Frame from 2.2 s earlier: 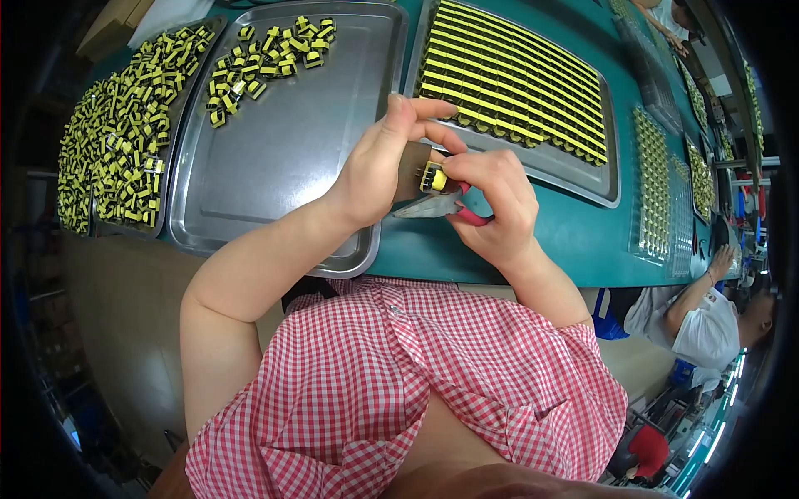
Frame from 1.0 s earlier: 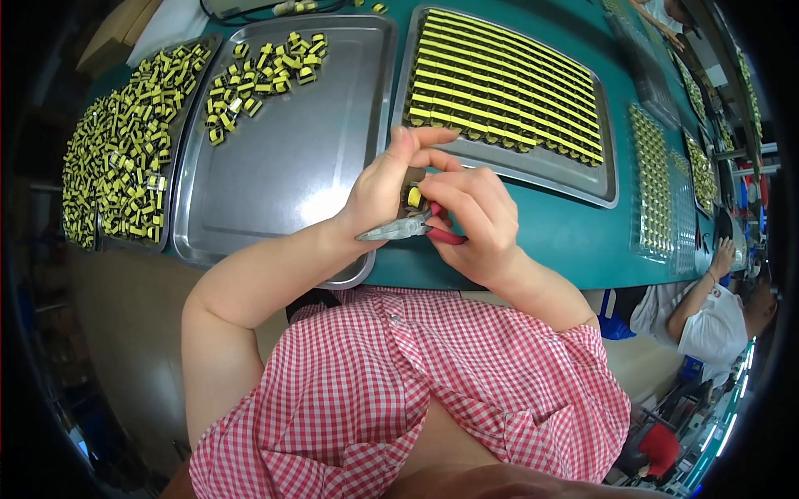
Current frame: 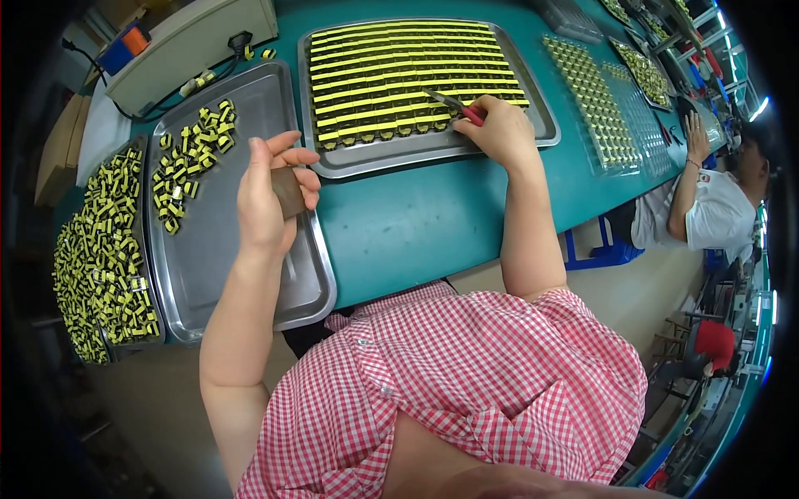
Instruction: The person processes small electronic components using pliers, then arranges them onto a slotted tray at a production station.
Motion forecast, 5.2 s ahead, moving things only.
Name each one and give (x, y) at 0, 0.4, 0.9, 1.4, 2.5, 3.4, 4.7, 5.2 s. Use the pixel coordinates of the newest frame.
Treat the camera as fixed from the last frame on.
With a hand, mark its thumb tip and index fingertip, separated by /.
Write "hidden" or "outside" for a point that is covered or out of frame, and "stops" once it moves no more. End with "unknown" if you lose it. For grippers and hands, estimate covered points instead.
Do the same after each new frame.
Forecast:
red-handled pliers: (461, 109) (459, 110) (451, 106) (462, 92) (406, 124) (379, 127) (394, 125) (397, 127)
small brown block: (287, 192) (284, 191) (282, 190) hidden hidden hidden (311, 161) (299, 160)
yellow and black component: hidden hidden hidden hidden hidden (270, 201) (341, 135) (326, 130)
bunch of yellow and black components: (191, 152) (191, 152) (191, 152) (181, 168) (212, 187) stops
left hand: (250, 139)/(298, 136) (245, 138)/(296, 136) (253, 138)/(291, 136) (235, 145)/(237, 130) (166, 143)/(176, 120) (269, 214)/(264, 194) (339, 151)/(337, 127) (326, 140)/(324, 112)
right hand: (459, 127)/(473, 118) (467, 129)/(474, 116) (462, 125)/(468, 106) (460, 103)/(466, 87) (413, 137)/(419, 120) (373, 147)/(381, 124) (392, 139)/(404, 124) (401, 139)/(416, 124)

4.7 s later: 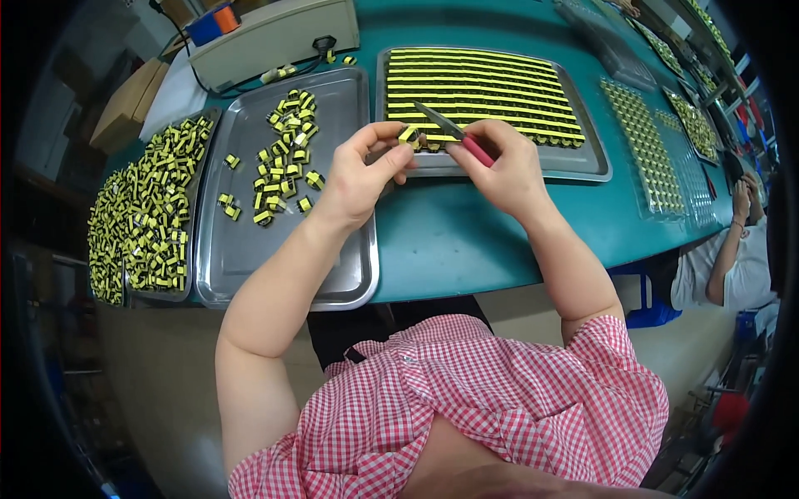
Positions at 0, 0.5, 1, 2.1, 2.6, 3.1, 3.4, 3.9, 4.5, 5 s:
red-handled pliers: (459, 135) (462, 138) hidden (462, 143) (469, 144) (457, 141) (459, 144) (457, 146) (460, 136) (450, 191)
small brown block: (378, 155) (367, 150) (366, 150) (370, 151) (374, 154) (375, 155) (380, 178) (380, 179) (398, 173) (394, 184)
yellow and black component: (409, 136) (397, 127) (397, 127) (401, 128) (408, 135) (401, 131) (402, 134) (403, 136) (432, 158) (422, 180)
left hand: (406, 148)/(407, 129) (396, 135)/(397, 113) (401, 142)/(397, 116) (406, 144)/(401, 119) (412, 150)/(409, 125) (392, 136)/(402, 120) (394, 136)/(408, 120) (399, 142)/(407, 123) (426, 166)/(437, 137) (358, 117)/(414, 125)

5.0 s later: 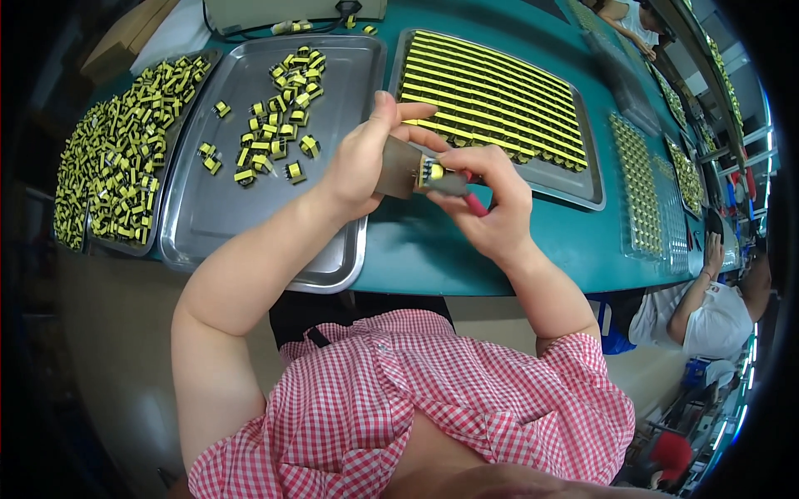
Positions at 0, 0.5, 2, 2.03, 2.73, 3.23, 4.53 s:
red-handled pliers: (457, 188) (440, 212) (402, 227) (401, 225) (562, 149) (545, 157) (506, 110)
small brown block: (398, 168) (404, 177) (401, 185) (400, 182) (385, 155) hidden hidden
yellow and black component: (431, 171) (425, 183) (407, 197) (405, 196) (550, 158) (536, 164) hidden
left hand: (380, 89)/(431, 111) (383, 95)/(441, 115) (385, 121)/(431, 134) (386, 121)/(430, 134) (389, 88)/(409, 103) (391, 89)/(411, 106) (318, 150)/(308, 129)
right hand: (445, 190)/(451, 161) (445, 196)/(447, 178) (417, 211)/(420, 191) (418, 210)/(421, 190) (552, 159)/(564, 156) (540, 169)/(552, 161) (497, 128)/(505, 108)

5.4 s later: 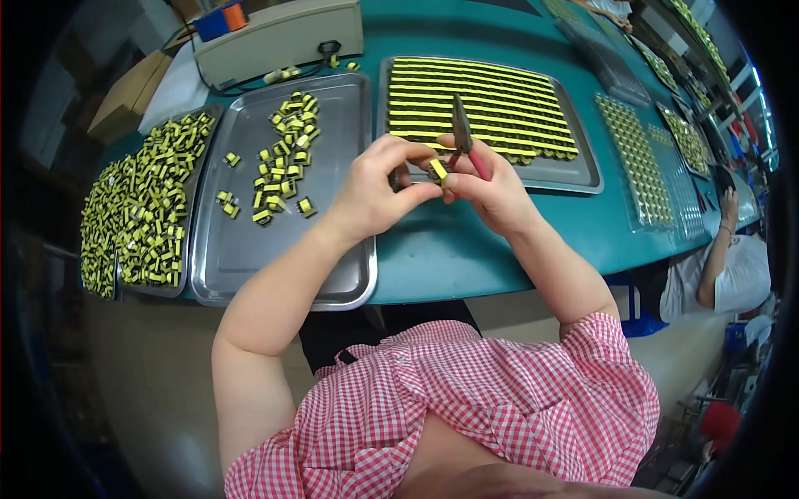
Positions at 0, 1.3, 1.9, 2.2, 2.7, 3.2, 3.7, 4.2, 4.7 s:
red-handled pliers: (464, 142) (482, 146) (467, 160) stops
small brown block: (399, 178) (384, 166) (374, 161) (373, 163) (375, 162) (376, 163) (381, 167) (376, 164) (374, 164)
yellow and black component: (437, 170) (417, 151) (404, 147) stops
left hand: (432, 192)/(430, 154) (423, 166)/(414, 142) (414, 159)/(400, 138) (415, 160)/(401, 138) (416, 162)/(401, 140) (416, 162)/(402, 141) (420, 168)/(408, 147) (419, 166)/(408, 145) (419, 165)/(405, 141)
right hand: (449, 181)/(439, 142) (468, 158)/(476, 152) (470, 171)/(484, 154) (469, 172)/(483, 155) (468, 173)/(482, 155) (468, 173)/(482, 157) (479, 173)/(489, 158) (473, 172)/(483, 154) (468, 174)/(480, 155)

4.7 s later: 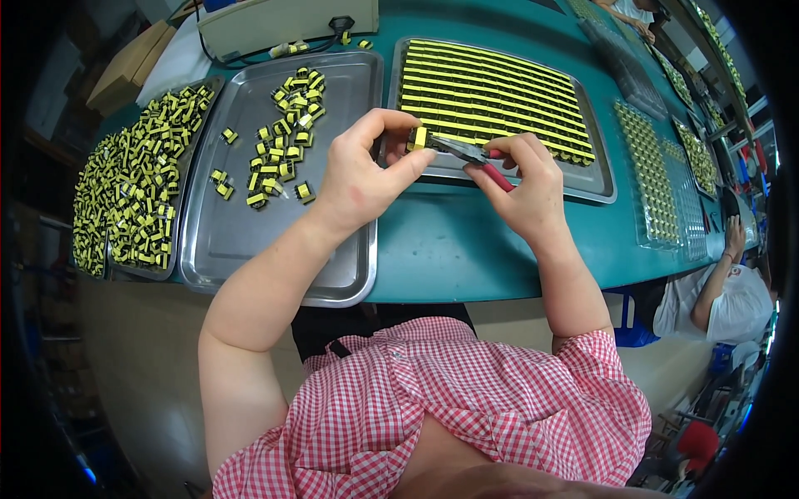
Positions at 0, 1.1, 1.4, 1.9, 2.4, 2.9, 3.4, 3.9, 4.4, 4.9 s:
red-handled pliers: (476, 156) (471, 155) (471, 157) (475, 154) (474, 158) (470, 154) (470, 155) (470, 157) (486, 139) (507, 136)
small brown block: (380, 150) (383, 148) (382, 149) (386, 151) (384, 152) (383, 150) (383, 150) (386, 155) (404, 165) hidden
yellow and black component: (418, 138) (417, 134) (416, 136) (420, 138) (421, 139) (420, 133) (419, 135) (419, 141) (448, 154) (459, 161)
left hand: (428, 155)/(415, 127) (420, 143)/(418, 121) (420, 143)/(419, 124) (427, 152)/(420, 129) (432, 158)/(419, 130) (431, 151)/(416, 127) (428, 153)/(416, 127) (427, 158)/(415, 134) (443, 171)/(447, 137) (429, 144)/(440, 124)
right hand: (479, 168)/(494, 149) (480, 167)/(495, 153) (479, 170)/(495, 158) (480, 167)/(497, 154) (481, 168)/(499, 157) (477, 164)/(491, 154) (478, 167)/(494, 151) (482, 168)/(495, 157) (478, 151)/(447, 165) (474, 171)/(462, 149)

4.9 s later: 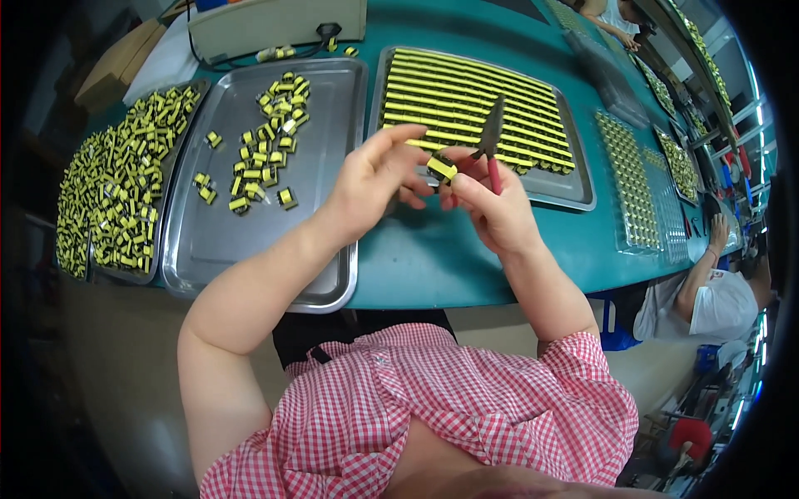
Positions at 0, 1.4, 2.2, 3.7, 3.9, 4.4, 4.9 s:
red-handled pliers: (489, 145) (407, 241) (407, 245) (534, 163) (531, 160) (559, 141) (462, 149)
yellow and black component: (441, 168) (405, 211) (403, 213) hidden hidden hidden hidden
yellow and black component: (287, 198) (287, 198) (287, 198) (287, 198) (287, 198) (287, 198) (336, 169)
left hand: (412, 151)/(423, 131) (388, 135)/(436, 144) (394, 137)/(445, 155) (348, 96)/(369, 108) (349, 99)/(366, 110) (330, 144)/(325, 126) (329, 180)/(325, 160)
right hand: (456, 178)/(444, 157) (426, 219)/(419, 197) (424, 221)/(414, 199) (536, 176)/(545, 163) (534, 174)/(544, 160) (548, 153)/(554, 138) (461, 167)/(468, 135)

